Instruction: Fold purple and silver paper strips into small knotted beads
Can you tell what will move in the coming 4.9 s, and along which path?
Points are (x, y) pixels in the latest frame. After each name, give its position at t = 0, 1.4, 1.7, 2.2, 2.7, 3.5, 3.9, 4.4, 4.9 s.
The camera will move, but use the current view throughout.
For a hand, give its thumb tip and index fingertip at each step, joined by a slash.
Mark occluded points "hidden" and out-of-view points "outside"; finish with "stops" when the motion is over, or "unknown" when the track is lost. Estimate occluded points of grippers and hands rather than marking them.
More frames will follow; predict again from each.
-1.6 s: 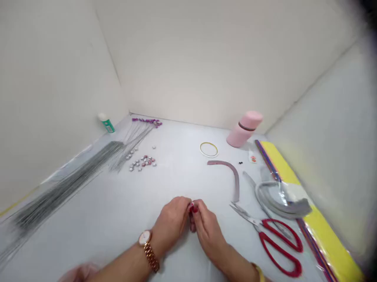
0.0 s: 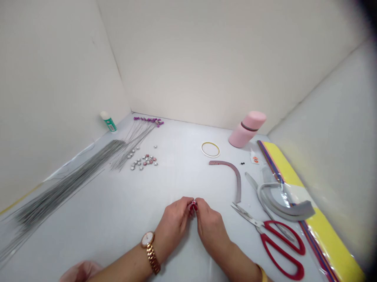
left hand: (190, 206)/(197, 209) (190, 199)/(191, 213) (193, 201)/(189, 217) (190, 200)/(188, 215) (193, 203)/(191, 213) (192, 203)/(194, 217) (192, 205)/(193, 219) (191, 204)/(191, 217) (192, 205)/(191, 214)

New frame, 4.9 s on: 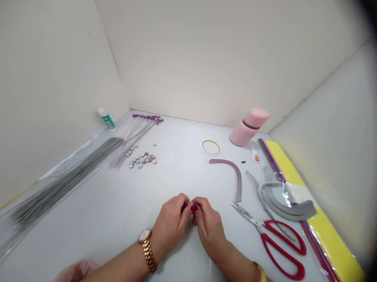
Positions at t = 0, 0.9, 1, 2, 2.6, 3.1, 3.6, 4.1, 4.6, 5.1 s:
left hand: (192, 204)/(190, 214) (191, 205)/(192, 220) (190, 204)/(192, 220) (191, 203)/(194, 217) (191, 201)/(191, 213) (190, 203)/(191, 218) (189, 201)/(190, 217) (191, 202)/(189, 216) (192, 204)/(191, 221) (193, 206)/(190, 222)
right hand: (196, 207)/(191, 208) (196, 206)/(192, 217) (196, 207)/(191, 217) (198, 203)/(192, 209) (197, 207)/(193, 210) (194, 207)/(192, 215) (193, 206)/(191, 217) (196, 206)/(191, 213) stops

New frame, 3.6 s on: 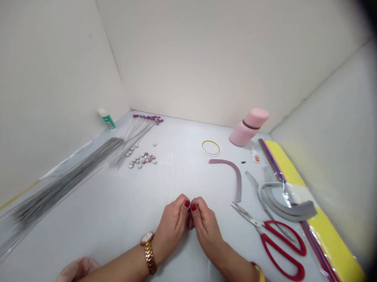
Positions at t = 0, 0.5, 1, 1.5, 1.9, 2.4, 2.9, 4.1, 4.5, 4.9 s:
left hand: (189, 201)/(190, 217) (191, 202)/(190, 216) (192, 204)/(191, 221) (193, 207)/(190, 223) (192, 206)/(191, 217) (193, 211)/(190, 225) (192, 201)/(194, 212) (192, 201)/(191, 210) (191, 201)/(190, 215) (191, 203)/(190, 217)
right hand: (193, 207)/(192, 217) (196, 207)/(191, 213) (197, 209)/(192, 212) (197, 209)/(193, 212) (198, 207)/(194, 208) (199, 212)/(194, 215) (196, 207)/(192, 202) (195, 202)/(192, 205) (194, 205)/(190, 211) (196, 208)/(192, 214)

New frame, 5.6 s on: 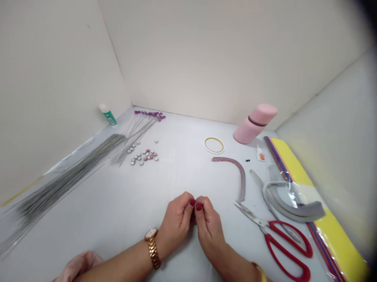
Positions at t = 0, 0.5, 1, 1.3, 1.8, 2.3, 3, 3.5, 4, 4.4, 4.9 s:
left hand: (193, 201)/(193, 214) (193, 202)/(199, 210) (192, 203)/(197, 203) (195, 200)/(196, 207) (194, 203)/(197, 211) (193, 209)/(193, 221) (193, 202)/(197, 212) (193, 205)/(194, 213) (192, 209)/(193, 217) (193, 206)/(196, 213) (192, 204)/(198, 207)
right hand: (197, 207)/(194, 215) (199, 206)/(192, 202) (201, 205)/(197, 196) (200, 206)/(195, 203) (198, 206)/(194, 204) (202, 212)/(196, 210) (200, 207)/(194, 200) (199, 209)/(195, 204) (201, 212)/(195, 209) (202, 211)/(196, 207) (203, 210)/(197, 199)

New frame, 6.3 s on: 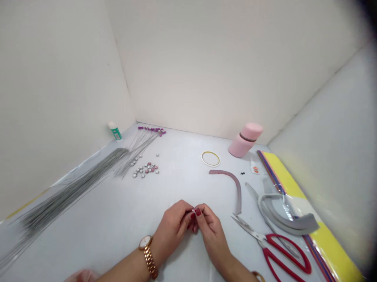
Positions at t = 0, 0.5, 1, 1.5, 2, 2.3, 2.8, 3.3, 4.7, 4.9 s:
bunch of pink and purple paper strips: (235, 178) (235, 178) (235, 178) (235, 178) (235, 178) (235, 178) (235, 178) (235, 178) (216, 177) (183, 197)
left hand: (192, 213)/(196, 219) (190, 211)/(198, 209) (190, 212)/(195, 209) (190, 214)/(193, 214) (191, 217)/(196, 219) (190, 216)/(195, 219) (188, 215)/(193, 210) (187, 213)/(193, 211) (177, 212)/(185, 212) (179, 203)/(179, 198)
right hand: (197, 211)/(194, 219) (198, 206)/(193, 217) (198, 208)/(193, 217) (197, 211)/(194, 222) (197, 210)/(194, 221) (194, 211)/(193, 222) (196, 206)/(192, 218) (192, 208)/(187, 219) (219, 190)/(219, 194) (185, 209)/(189, 212)

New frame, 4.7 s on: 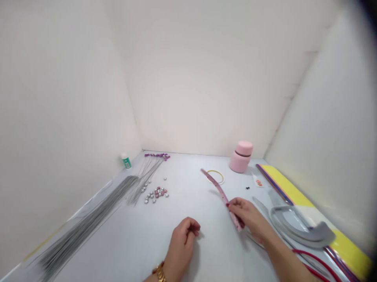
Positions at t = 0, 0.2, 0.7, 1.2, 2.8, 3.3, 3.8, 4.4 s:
bunch of pink and purple paper strips: (223, 195) (195, 219) (192, 224) (195, 230) hidden (200, 225) (197, 232) (197, 233)
left hand: (191, 233)/(199, 233) (193, 223)/(192, 219) (193, 219)/(189, 228) (195, 225)/(193, 235) unknown
right hand: (227, 205)/(229, 210) (199, 228)/(203, 232) (192, 237)/(199, 240) (194, 234)/(195, 242) unknown

